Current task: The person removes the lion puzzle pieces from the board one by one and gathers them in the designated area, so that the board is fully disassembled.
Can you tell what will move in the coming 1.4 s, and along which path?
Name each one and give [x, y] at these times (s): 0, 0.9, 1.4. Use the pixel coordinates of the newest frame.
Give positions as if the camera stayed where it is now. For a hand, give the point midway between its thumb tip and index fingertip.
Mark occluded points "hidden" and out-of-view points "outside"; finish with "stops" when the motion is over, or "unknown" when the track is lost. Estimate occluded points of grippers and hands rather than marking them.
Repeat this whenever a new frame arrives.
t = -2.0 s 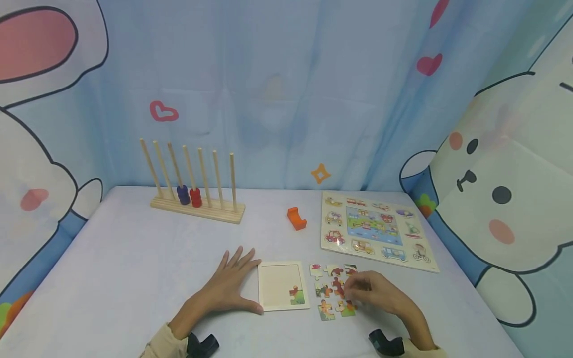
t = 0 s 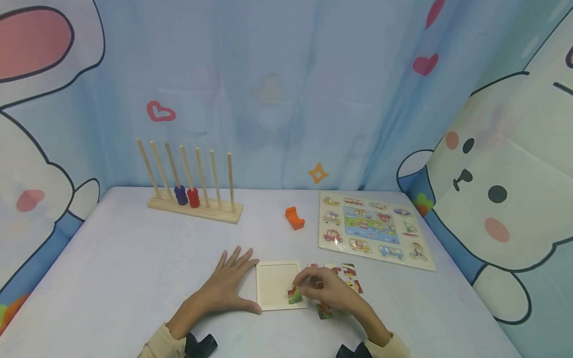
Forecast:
green and brown lion puzzle corner piece: [295, 295] [350, 291] [367, 305]
right hand: [313, 285] [361, 276] [376, 289]

